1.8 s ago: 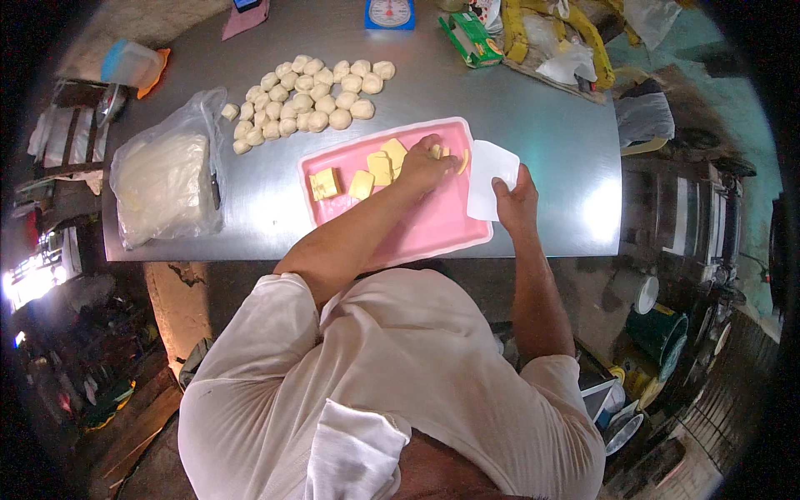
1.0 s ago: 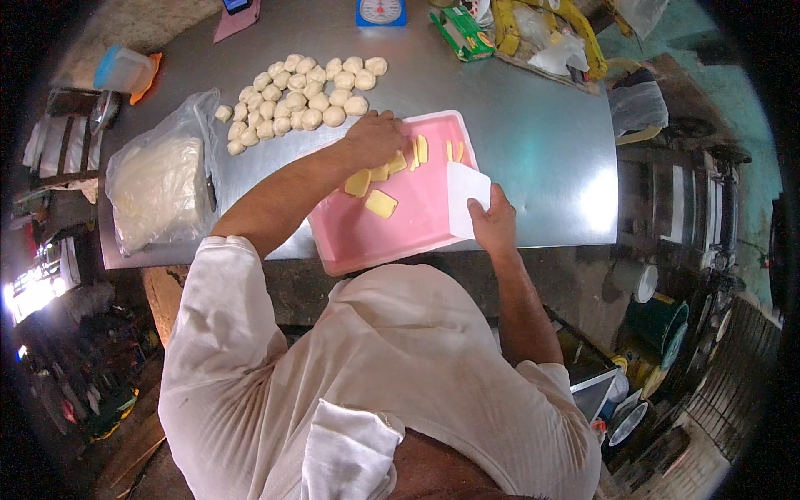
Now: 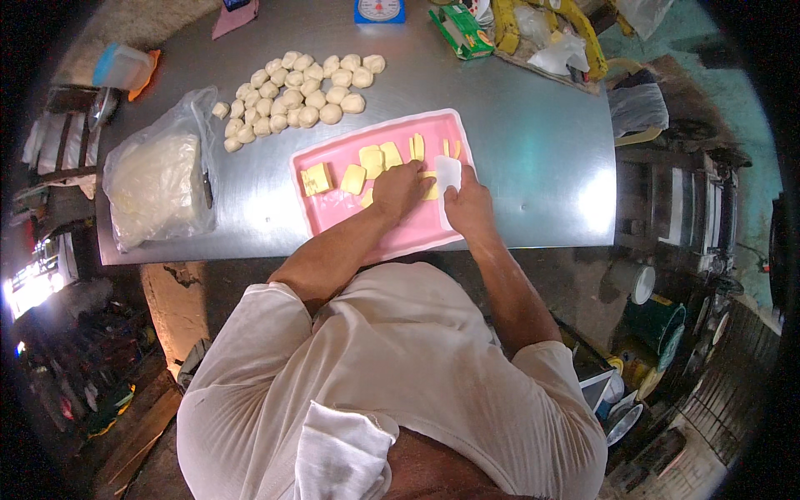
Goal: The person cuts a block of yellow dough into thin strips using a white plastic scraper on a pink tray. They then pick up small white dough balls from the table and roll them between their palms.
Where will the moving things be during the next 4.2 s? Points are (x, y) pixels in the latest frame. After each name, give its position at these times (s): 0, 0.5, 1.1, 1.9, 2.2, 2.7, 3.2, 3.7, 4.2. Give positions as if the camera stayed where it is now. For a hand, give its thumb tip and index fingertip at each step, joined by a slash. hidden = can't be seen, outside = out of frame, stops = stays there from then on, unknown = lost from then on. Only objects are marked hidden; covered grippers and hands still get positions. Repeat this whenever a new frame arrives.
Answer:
white plastic scraper: (449, 189) (453, 185) (448, 180) (440, 182) (434, 179) (437, 182) (434, 182) (442, 174) (482, 175)
left hand: (431, 181)/(420, 171) (431, 180)/(421, 170) (429, 179)/(421, 171) (425, 177)/(421, 172) (424, 178)/(422, 171) (421, 180)/(419, 176) (419, 179)/(418, 174) (431, 145)/(441, 151) (430, 142)/(432, 142)
right hand: (452, 190)/(463, 168) (454, 188)/(464, 171) (448, 189)/(459, 172) (444, 191)/(455, 172) (438, 192)/(448, 172) (439, 193)/(448, 175) (437, 195)/(446, 175) (452, 168)/(449, 152) (490, 174)/(490, 159)

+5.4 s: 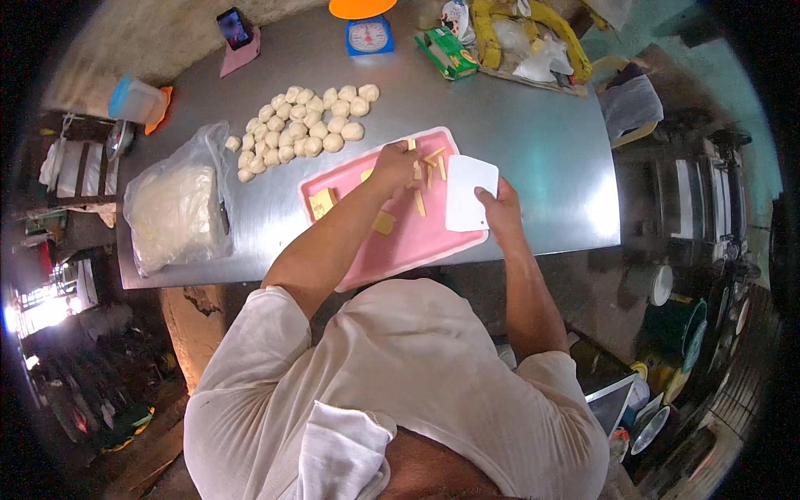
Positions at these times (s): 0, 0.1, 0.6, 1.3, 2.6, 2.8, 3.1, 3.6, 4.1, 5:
white plastic scraper: (470, 192) (462, 188) (456, 186) (453, 183) (436, 200) (430, 199) (426, 196) (431, 196) (429, 195) (424, 196)
yellow dough slab: (384, 222) (384, 222) (384, 222) (384, 222) (420, 206) stops
bunch of yellow dough strips: (416, 166) (416, 162) (419, 152) (428, 155) stops
left hand: (421, 150)/(425, 155) (422, 148)/(424, 151) (421, 148)/(420, 146) (426, 146)/(427, 146) (414, 207)/(409, 202) (409, 205)/(402, 195) (415, 204)/(406, 195) stops
right hand: (479, 188)/(480, 176) (470, 186)/(471, 173) (461, 181)/(462, 169) (462, 178)/(461, 166) (445, 205)/(449, 190) (437, 208)/(441, 193) (435, 207)/(441, 193) (437, 204)/(442, 191) (436, 204)/(442, 192) (431, 207)/(437, 194)

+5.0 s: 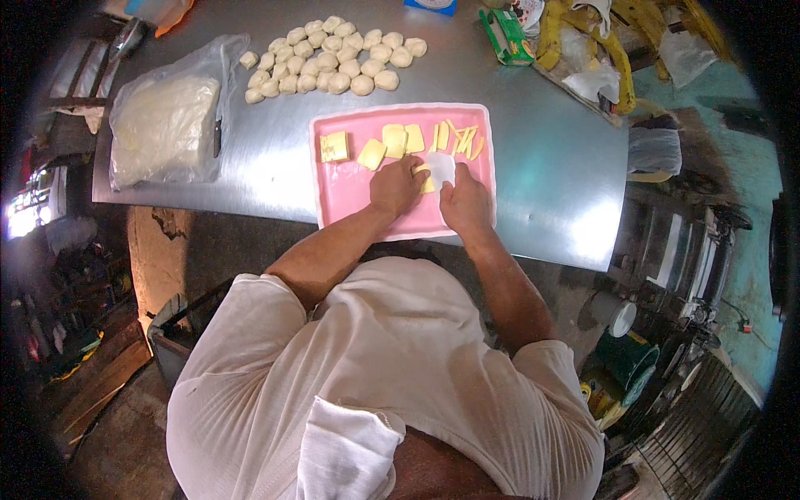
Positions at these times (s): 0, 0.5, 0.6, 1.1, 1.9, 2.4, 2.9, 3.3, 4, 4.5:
white plastic scraper: (441, 174) (438, 173) (435, 171) (438, 175) (429, 172) (430, 177) (442, 185) (441, 186) (495, 194) (486, 187)
left hand: (427, 173)/(418, 165) (428, 175)/(419, 165) (427, 175)/(418, 166) (425, 175)/(417, 166) (418, 176)/(413, 168) (414, 176)/(408, 166) (413, 175)/(409, 163) (431, 157)/(436, 157) (455, 156)/(460, 153) (459, 148)/(459, 144)
right hand: (446, 186)/(455, 176) (442, 188)/(450, 180) (440, 187)/(448, 179) (439, 188)/(449, 178) (433, 187)/(443, 175) (434, 190)/(444, 176) (445, 185)/(456, 172) (450, 179)/(448, 161) (503, 193)/(504, 181) (494, 186)/(495, 179)

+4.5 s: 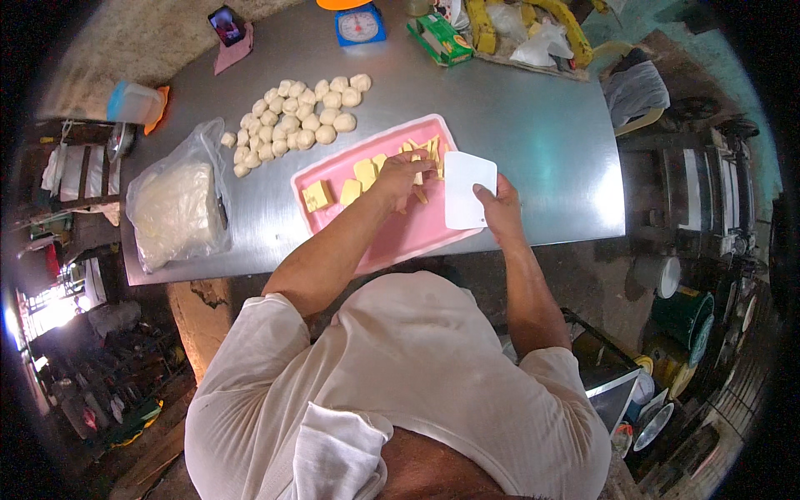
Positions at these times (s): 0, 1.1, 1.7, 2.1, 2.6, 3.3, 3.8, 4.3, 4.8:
white plastic scraper: (469, 190) (463, 191) (419, 203) (407, 203) (418, 201) (426, 202) (420, 195) (412, 191) (409, 189)
yellow dough slab: (379, 164) (379, 164) (379, 164) (379, 164) (379, 164) (384, 172) (383, 191) stops
left hand: (429, 161)/(430, 157) (417, 161)/(415, 147) (376, 177)/(371, 155) (366, 190)/(356, 172) (390, 172)/(388, 165) (393, 171)/(391, 162) (393, 185)/(395, 176) (395, 185)/(384, 179) (395, 185)/(385, 175)
right hand: (475, 186)/(476, 178) (468, 185)/(469, 175) (432, 211)/(432, 199) (417, 215)/(419, 202) (426, 213)/(427, 203) (434, 215)/(440, 207) (428, 205)/(436, 195) (413, 189)/(422, 172) (411, 185)/(418, 171)

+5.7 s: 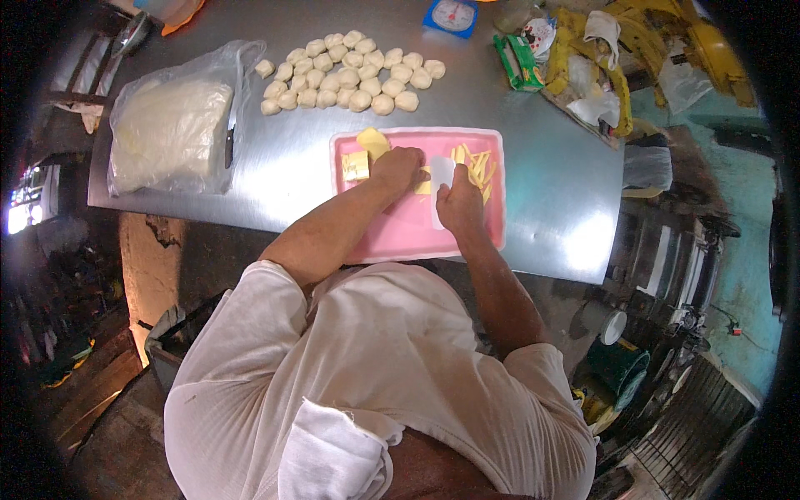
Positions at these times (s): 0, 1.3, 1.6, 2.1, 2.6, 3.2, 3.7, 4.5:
white plastic scraper: (442, 189) (436, 187) (430, 177) (431, 185) (433, 185) (424, 175) (449, 186) (491, 170)
left hand: (425, 178)/(418, 167) (419, 176)/(415, 166) (417, 176)/(414, 167) (413, 177)/(412, 169) (411, 172)/(408, 157) (413, 171)/(407, 157) (443, 148)/(446, 156) (440, 146)/(440, 138)
right hand: (444, 187)/(453, 175) (439, 186)/(448, 172) (433, 190)/(442, 173) (432, 190)/(443, 172) (437, 186)/(448, 169) (429, 191)/(440, 171) (460, 181)/(459, 164) (500, 169)/(501, 158)

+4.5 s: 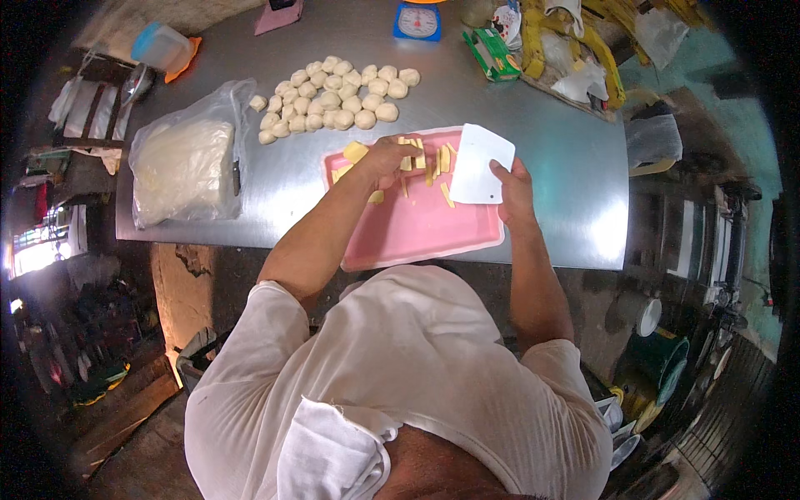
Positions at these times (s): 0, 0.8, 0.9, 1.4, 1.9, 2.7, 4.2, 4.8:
white plastic scraper: (480, 165) (455, 183) (460, 184) (448, 185) (456, 185) (444, 184) (427, 199) (432, 197)
left hand: (424, 149)/(425, 142) (420, 152)/(418, 150) (418, 153)/(417, 151) (415, 150)/(419, 148) (409, 146)/(411, 149) (408, 146)/(407, 141) (381, 194)/(381, 175) (405, 199)/(399, 185)
right hand: (488, 163)/(489, 152) (460, 173)/(463, 157) (464, 175)/(467, 161) (454, 178)/(456, 162) (460, 179)/(465, 163) (451, 180)/(453, 166) (434, 212)/(441, 202) (438, 208)/(444, 197)

